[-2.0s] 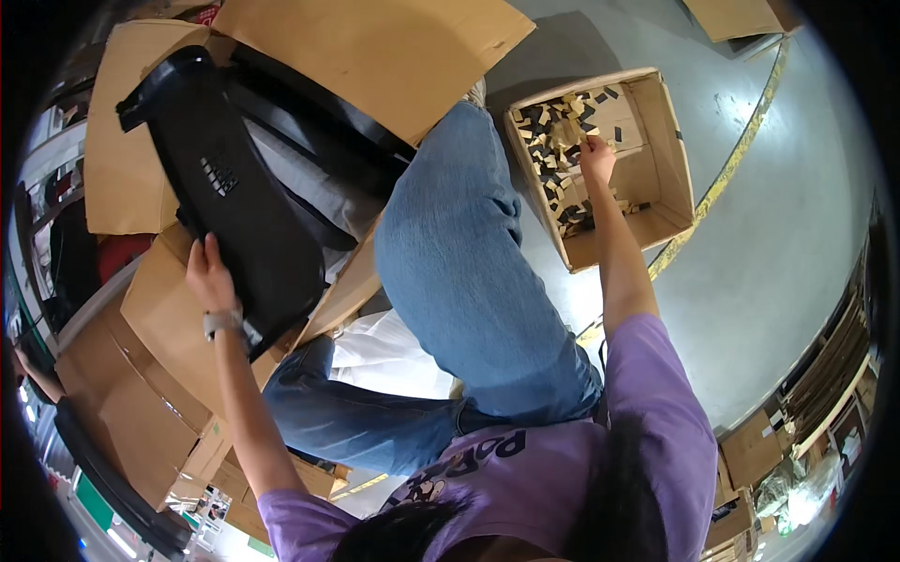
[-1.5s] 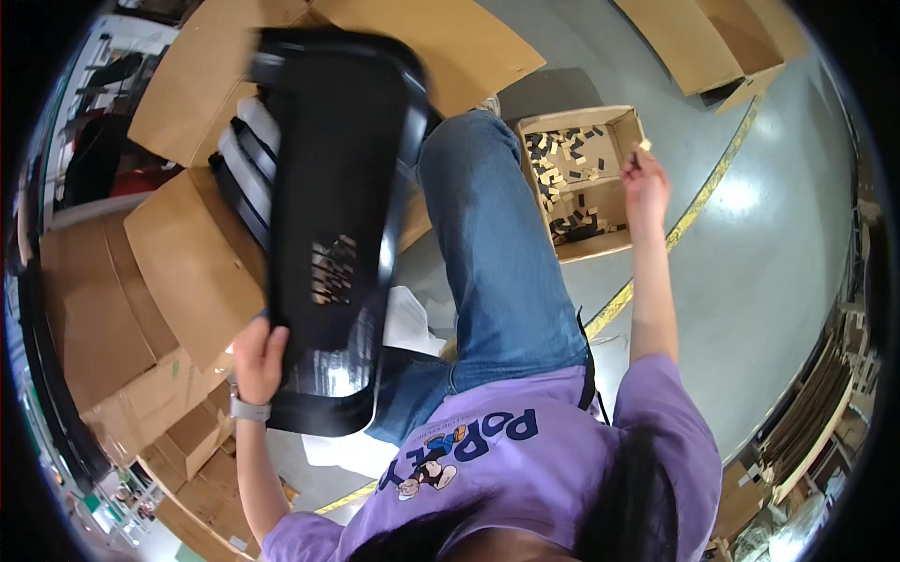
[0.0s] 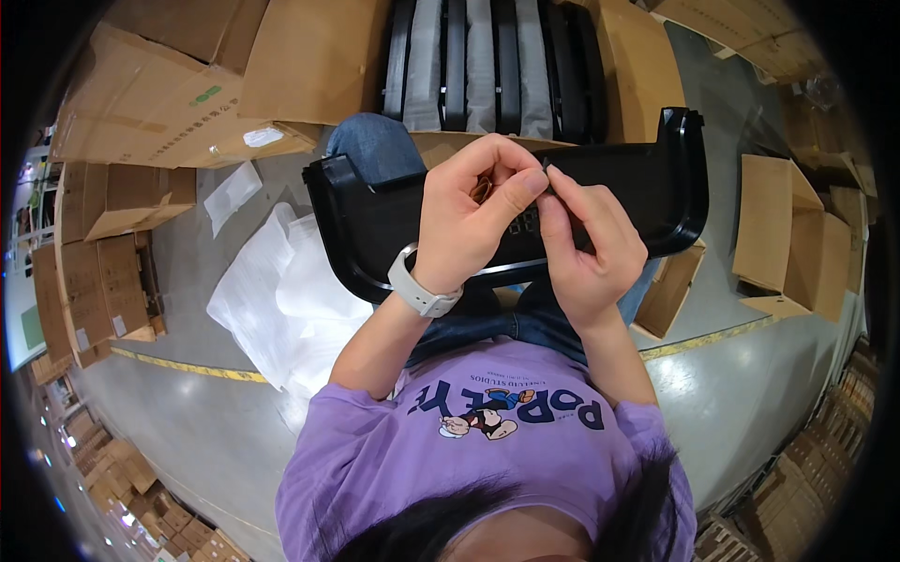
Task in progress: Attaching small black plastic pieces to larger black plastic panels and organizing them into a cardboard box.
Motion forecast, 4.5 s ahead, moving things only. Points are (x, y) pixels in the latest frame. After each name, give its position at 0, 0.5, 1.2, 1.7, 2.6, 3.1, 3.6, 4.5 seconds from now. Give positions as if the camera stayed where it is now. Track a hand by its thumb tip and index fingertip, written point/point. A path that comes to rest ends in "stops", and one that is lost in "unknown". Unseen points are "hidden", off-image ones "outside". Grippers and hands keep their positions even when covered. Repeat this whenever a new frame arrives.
small black adhesive piece: (546, 166) (553, 179) (563, 176) (541, 187) (575, 211) (574, 210) (572, 215) (578, 232)
left hand: (543, 176)/(538, 176) (547, 180)/(546, 181) (547, 189)/(551, 181) (535, 183)/(532, 182) (454, 232)/(444, 232) (461, 228)/(448, 229) (460, 230)/(444, 233) (486, 289)/(482, 284)
right hand: (546, 193)/(555, 167) (551, 203)/(559, 179) (562, 192)/(569, 174) (547, 204)/(552, 178) (588, 228)/(590, 218) (590, 230)/(588, 215) (582, 232)/(583, 225) (634, 241)/(630, 229)

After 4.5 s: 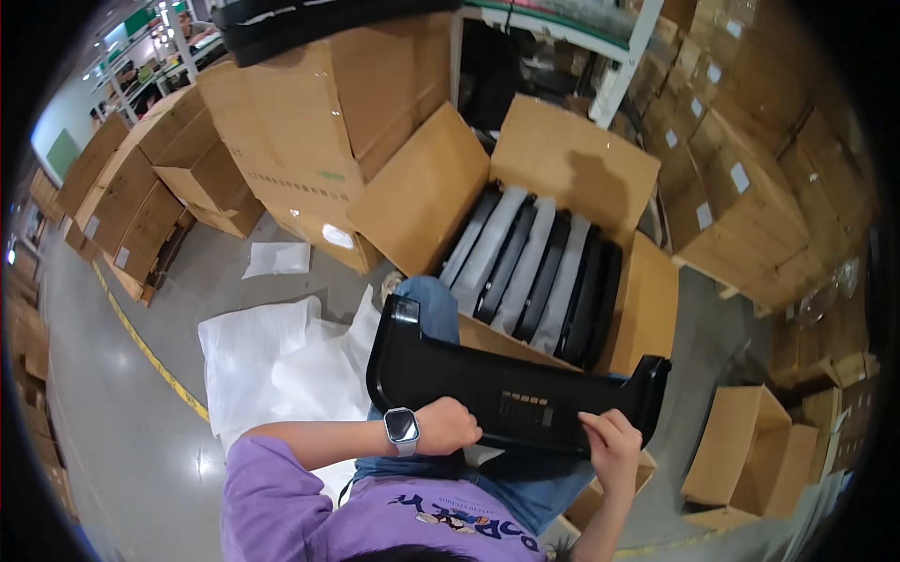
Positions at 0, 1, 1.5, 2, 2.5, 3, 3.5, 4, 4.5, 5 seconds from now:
black plastic panel: (512, 399) outside outside outside stops
black plastic panel: (544, 277) (544, 277) (544, 277) (544, 277) (544, 277) (535, 271) (564, 258) (634, 291) (531, 405) (531, 405)
small black adhesive piece: hidden hidden hidden hidden hidden (566, 358) (570, 363) (616, 419) (608, 422) (570, 412)
left hand: (462, 439)/(461, 434) outside outside outside (507, 214)/(508, 221) (540, 284)/(518, 274) (575, 233)/(568, 235) (551, 331)/(548, 320) (535, 439)/(527, 430) (561, 416)/(561, 409)
right hand: (589, 427)/(588, 417) (575, 388)/(575, 381) (555, 382)/(555, 375) (549, 383)/(549, 374) (583, 339)/(583, 330) (572, 361)/(573, 351) (577, 364)/(577, 358) (623, 410)/(628, 408) (622, 424)/(619, 413) (579, 414)/(577, 399)

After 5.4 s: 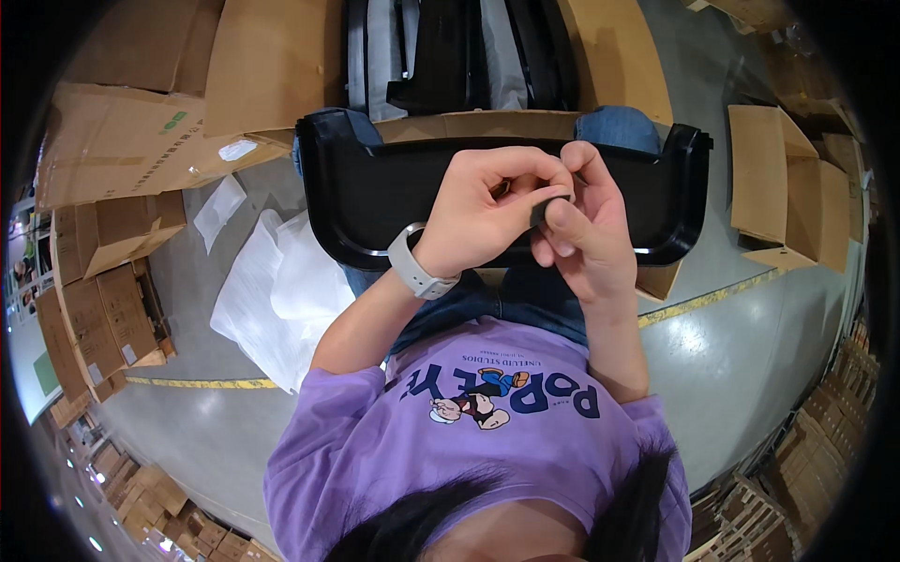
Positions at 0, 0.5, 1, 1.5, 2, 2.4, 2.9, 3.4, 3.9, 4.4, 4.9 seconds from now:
small black adhesive piece: (543, 211) (561, 192) (540, 185) (593, 178) (570, 203) (566, 205) (567, 209) (569, 215) (575, 192) hidden hidden
tan backing paper strip: hidden hidden (537, 181) (500, 166) (432, 174) (428, 193) hidden hidden hidden hidden hidden
left hand: (557, 194)/(560, 193) (546, 186)/(548, 186) (533, 187)/(526, 188) (482, 166)/(478, 167) (434, 172)/(425, 184) (441, 169)/(426, 187) (453, 156)/(448, 186) (478, 282)/(459, 257) (456, 269)/(430, 255) unknown
right hand: (576, 195)/(561, 164) (582, 176)/(571, 168) (549, 181)/(554, 168) (598, 185)/(589, 178) (577, 219)/(582, 215) (574, 221)/(578, 215) (581, 239)/(585, 232) (580, 287)/(580, 241) (702, 248)/(709, 225) (599, 194)/(602, 182) (585, 184)/(586, 164)

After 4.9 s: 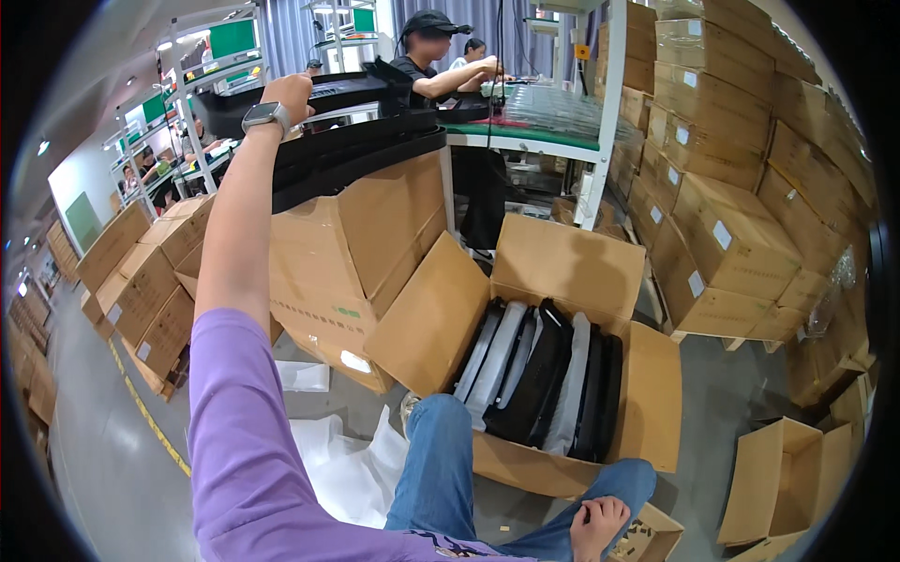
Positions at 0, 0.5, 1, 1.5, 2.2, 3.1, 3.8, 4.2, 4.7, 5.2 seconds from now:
black plastic panel: (321, 96) (334, 145) (334, 145) (334, 145) (334, 145) (334, 145) (334, 145) (334, 145) hidden hidden
black plastic panel: (537, 377) (537, 377) (537, 377) (537, 377) (537, 377) (537, 377) (537, 377) (537, 377) (518, 376) (522, 365)
left hand: (308, 108)/(303, 93) (330, 98)/(314, 97) (202, 319)/(238, 262) (178, 357)/(193, 320) (197, 399)/(222, 362) (215, 550)/(244, 513) (241, 547)/(271, 526) (346, 432)/(377, 431) (515, 381)/(492, 374) (503, 351)/(487, 354)
right hand: (585, 510)/(590, 497) (578, 492)/(580, 489) (595, 413)/(692, 315) (626, 492)/(700, 382) outside/(614, 547) outside unknown

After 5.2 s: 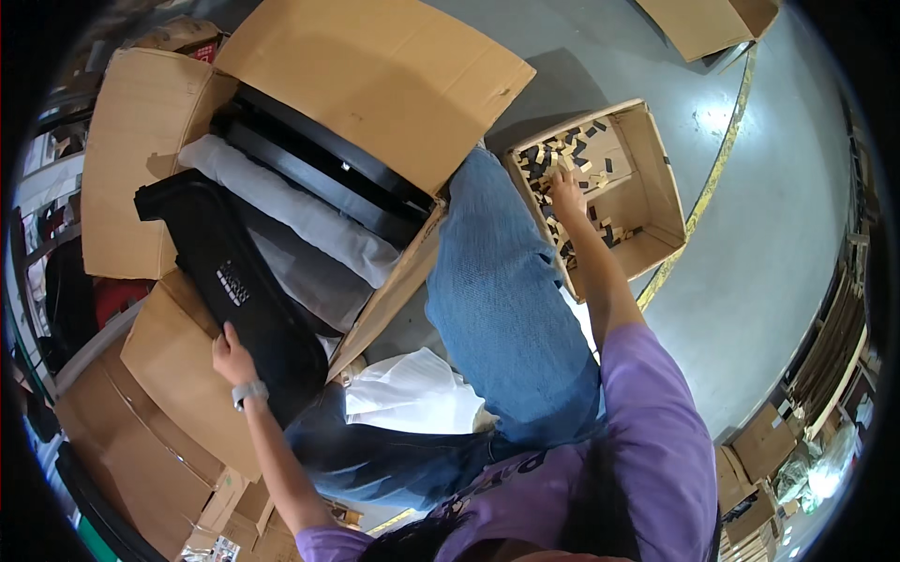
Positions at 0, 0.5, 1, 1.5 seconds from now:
black plastic panel: (242, 292) (223, 365) (409, 422) outside
small black adhesive piece: hidden (586, 185) (707, 188) (603, 488)
left hand: (225, 323)/(232, 336) (209, 391)/(218, 412) (348, 475)/(337, 483) outside
right hand: (554, 193)/(555, 176) (592, 174)/(592, 172) (715, 183)/(711, 173) (628, 492)/(604, 495)

